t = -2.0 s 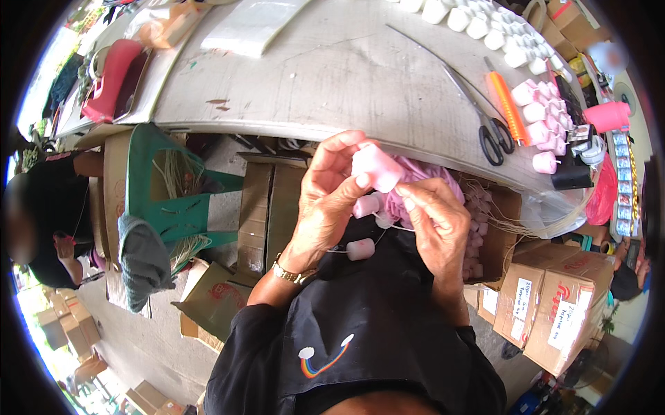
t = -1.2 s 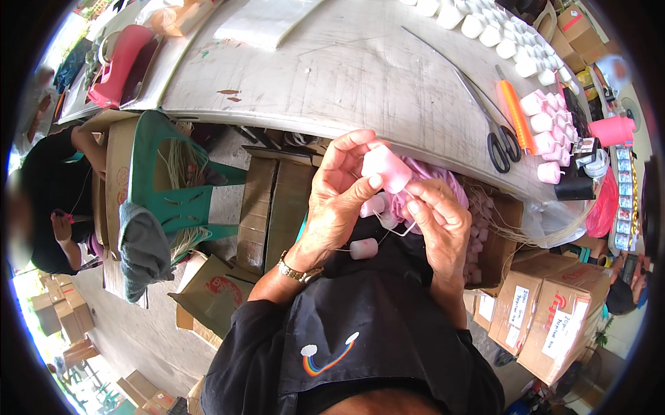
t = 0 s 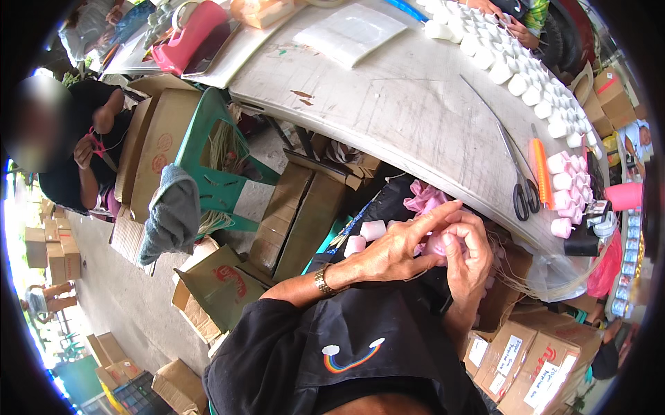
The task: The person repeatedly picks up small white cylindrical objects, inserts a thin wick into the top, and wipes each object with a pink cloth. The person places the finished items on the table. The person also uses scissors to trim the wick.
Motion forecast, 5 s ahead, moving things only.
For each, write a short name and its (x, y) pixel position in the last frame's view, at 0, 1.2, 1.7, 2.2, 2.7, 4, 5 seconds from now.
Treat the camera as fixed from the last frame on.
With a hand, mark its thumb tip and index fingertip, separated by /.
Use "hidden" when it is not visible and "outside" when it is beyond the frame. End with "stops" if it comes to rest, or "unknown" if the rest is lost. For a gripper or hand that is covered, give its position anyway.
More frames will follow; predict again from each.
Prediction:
wick string with threaded pink candles: (372, 231) (385, 247) (419, 303) (495, 311) (494, 193) (420, 289) (419, 233)
left hand: (439, 261)/(455, 200) (475, 335)/(465, 335) (455, 295)/(450, 293) (464, 308)/(462, 311) (604, 327)/(596, 324) (400, 193)/(396, 192) (465, 291)/(484, 275)
right hand: (450, 231)/(450, 227) (602, 350)/(592, 355) (488, 272)/(487, 270) (625, 324)/(623, 324) unknown

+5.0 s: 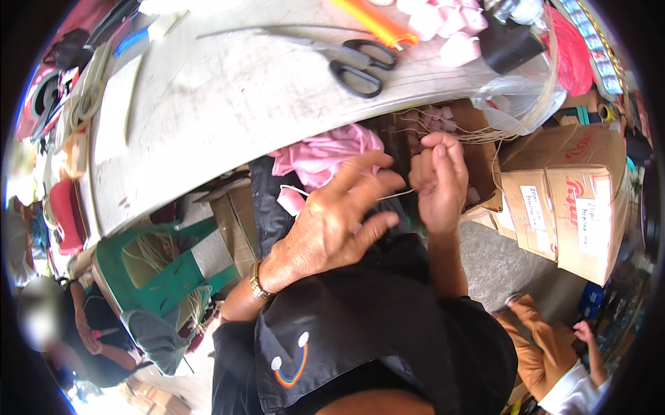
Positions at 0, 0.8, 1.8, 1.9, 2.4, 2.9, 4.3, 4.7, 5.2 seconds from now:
wick string with threaded pink candles: (293, 201) (331, 238) (304, 246) (314, 244) (350, 235) (305, 274) stops
pink cloth: (324, 154) (324, 154) (324, 154) (324, 154) (333, 149) (352, 180) (294, 187) (320, 214) (305, 192)
small pink candle: hidden hidden hidden hidden (390, 149) (468, 166) (274, 159) (278, 209) (309, 179)
left hand: (383, 223)/(392, 191) (326, 224)/(339, 213) (240, 212)/(291, 220) (264, 205)/(304, 212) (354, 185)/(351, 170) (292, 186)/(320, 181) (347, 245)/(328, 202) (284, 206)/(271, 167) (320, 186)/(295, 159)
right hand: (438, 147)/(422, 142) (401, 168)/(402, 168) (415, 167)/(416, 158) (428, 166)/(426, 156) (389, 157)/(386, 135) (491, 176)/(437, 140) (369, 216)/(362, 155) (370, 232)/(365, 124) (311, 170)/(325, 147)

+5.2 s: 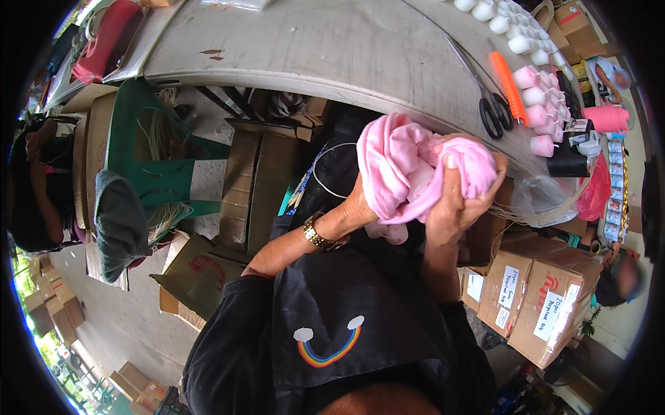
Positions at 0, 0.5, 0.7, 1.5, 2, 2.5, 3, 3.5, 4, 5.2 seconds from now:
wick string with threaded pink candles: (389, 230) (389, 230) (389, 230) (389, 230) (389, 230) (389, 230) (389, 230) (383, 221) (372, 229) (389, 211)
pink cloth: (416, 168) (408, 176) (410, 181) (413, 171) (425, 183) (415, 179) (395, 159) (398, 167) stops
small pink candle: (428, 161) (416, 160) (412, 180) (420, 173) (423, 169) (418, 159) (445, 165) (456, 160) (412, 132) (399, 119)
left hand: (429, 171)/(418, 139) (417, 158)/(417, 132) (410, 168)/(407, 121) (423, 178)/(417, 141) (431, 172)/(422, 171) (417, 144)/(420, 152) (372, 166)/(365, 163) (436, 160)/(438, 156) (431, 164)/(423, 122) (368, 102)/(417, 100)
right hand: (444, 155)/(465, 148) (396, 193)/(434, 148) (414, 196)/(441, 161) (435, 155)/(447, 138) (462, 152)/(477, 142) (450, 178)/(461, 153) (436, 172)/(449, 154) (437, 172)/(463, 151) (459, 170)/(434, 116) (452, 163)/(461, 156)

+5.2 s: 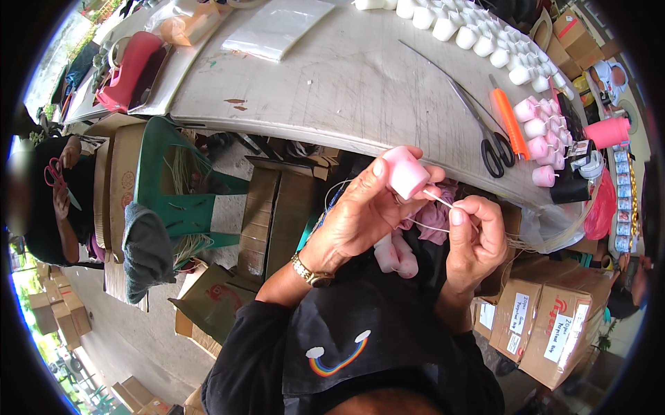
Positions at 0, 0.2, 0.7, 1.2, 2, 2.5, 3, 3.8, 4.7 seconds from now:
wick string with threaded pink candles: (396, 253) (399, 257) (398, 256) (396, 249) (395, 253) (357, 207) (438, 250) (393, 258) (397, 262)
small pink candle: (404, 172) (407, 174) (409, 176) (399, 170) (412, 185) hidden hidden hidden hidden
left hand: (376, 160)/(421, 151) (372, 152)/(429, 161) (374, 153)/(429, 161) (383, 169)/(407, 152) (394, 176)/(407, 155) (429, 285)/(444, 275) (453, 240)/(454, 263) (421, 205)/(438, 225) (418, 213)/(426, 230)
right hand: (452, 208)/(460, 201) (443, 208)/(454, 201) (436, 203)/(444, 195) (428, 205)/(422, 187) (423, 204)/(429, 198) (479, 218)/(473, 212) (453, 239)/(452, 238) (441, 252)/(445, 250) (472, 237)/(479, 221)

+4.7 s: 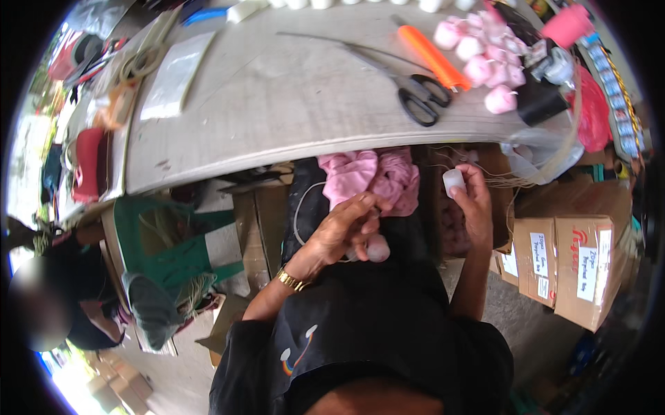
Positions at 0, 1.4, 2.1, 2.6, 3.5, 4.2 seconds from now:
wick string with threaded pink candles: (369, 248) (354, 259) stops
pink cloth: (372, 178) (366, 192) (346, 202) (390, 187) (402, 230) (375, 214)
small pale pink candle: (454, 183) (383, 203) (398, 218) (512, 195) (521, 216) (395, 182)
left hand: (365, 194)/(386, 207) (322, 197)/(348, 207) (286, 174)/(315, 171) (281, 181)/(309, 188) (363, 252)/(371, 237) (389, 218)/(382, 172)
right hand: (450, 194)/(454, 174) (386, 217)/(376, 184) (401, 224)/(376, 204) (534, 212)/(502, 153) (527, 236)/(503, 183) (405, 250)/(425, 148)

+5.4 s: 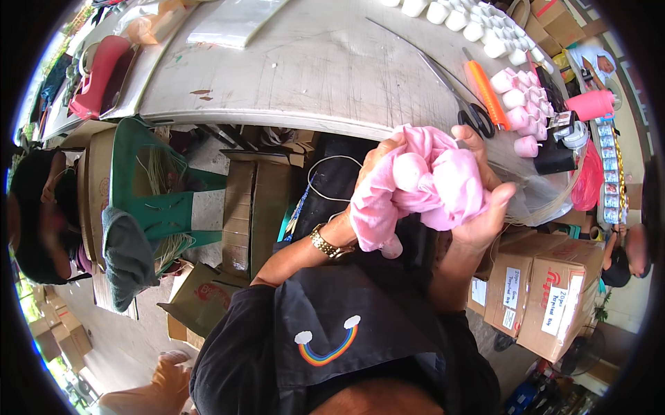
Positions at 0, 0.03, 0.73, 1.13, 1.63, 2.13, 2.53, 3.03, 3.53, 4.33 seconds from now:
wick string with threaded pink candles: (390, 247) (390, 247) (390, 247) (390, 247) (390, 247) (390, 247) (390, 247) (373, 224) (370, 225) (365, 230)
pink cloth: (410, 189) (410, 188) (404, 190) (379, 192) (410, 187) (406, 197) (390, 191) (385, 180) stops
small pale pink candle: (409, 171) (411, 172) (402, 157) (408, 165) (415, 176) (460, 190) (463, 192) (466, 194) (414, 190) (413, 191)
left hand: (413, 163)/(416, 139) (408, 155)/(416, 144) (436, 217)/(433, 157) (420, 205)/(418, 157) (417, 148)/(429, 155) (446, 151)/(437, 168) (462, 186)/(451, 172) (343, 168)/(342, 161) (325, 236)/(338, 229) (316, 191)/(344, 182)
right hand: (519, 186)/(453, 138) (492, 187)/(449, 150) (466, 167)/(468, 163) (411, 167)/(426, 145) (450, 174)/(456, 142) (444, 181)/(459, 150) (442, 200)/(456, 172) (452, 193)/(472, 177) (405, 193)/(417, 172) (405, 194)/(414, 173)

